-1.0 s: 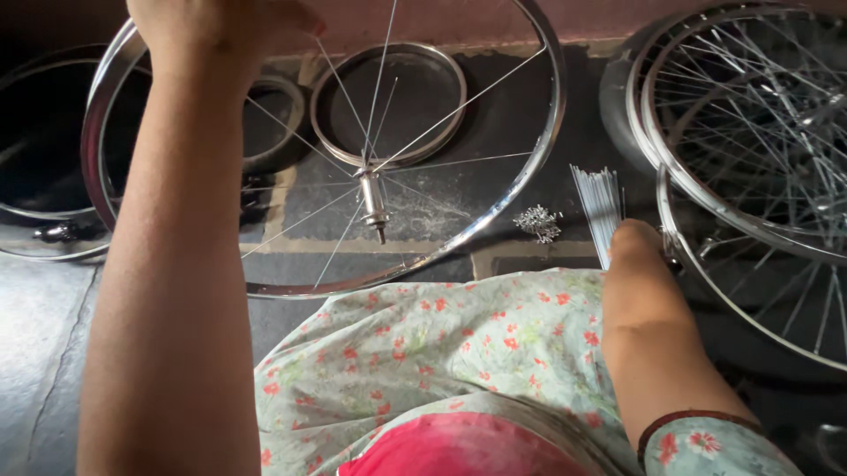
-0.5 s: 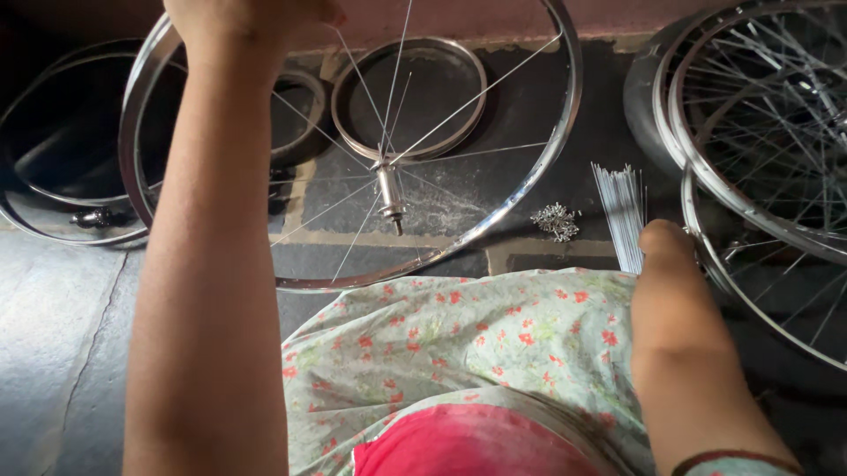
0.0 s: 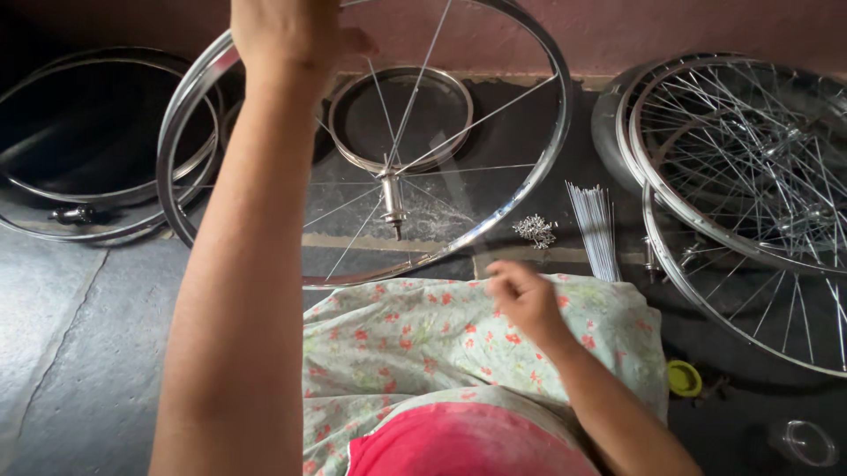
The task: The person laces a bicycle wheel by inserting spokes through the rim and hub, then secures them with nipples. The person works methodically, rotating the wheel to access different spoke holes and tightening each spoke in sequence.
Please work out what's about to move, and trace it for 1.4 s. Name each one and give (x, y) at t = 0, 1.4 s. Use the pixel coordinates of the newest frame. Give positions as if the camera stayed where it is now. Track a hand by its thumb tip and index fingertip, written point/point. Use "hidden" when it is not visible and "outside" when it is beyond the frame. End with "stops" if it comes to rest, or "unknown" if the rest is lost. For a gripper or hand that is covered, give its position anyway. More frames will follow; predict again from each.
thin metal spoke: (466, 218) (404, 230)
right hand: (497, 279)/(495, 268) (404, 267)/(397, 239)

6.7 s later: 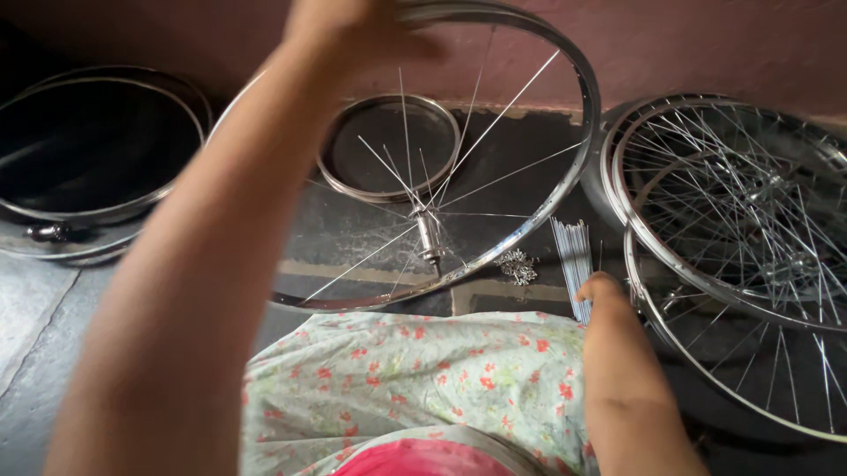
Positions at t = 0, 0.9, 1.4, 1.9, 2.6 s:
partly laced bicycle wheel: (410, 185) (376, 181) (357, 186) (369, 184) hidden
left hand: (445, 59)/(423, 3) (228, 104)/(204, 69) (363, 61)/(346, 1) (392, 66)/(375, 6) unknown
right hand: (568, 303)/(585, 295) (570, 303)/(583, 295) (570, 305)/(580, 298) (576, 302)/(583, 297) (503, 368)/(501, 361)

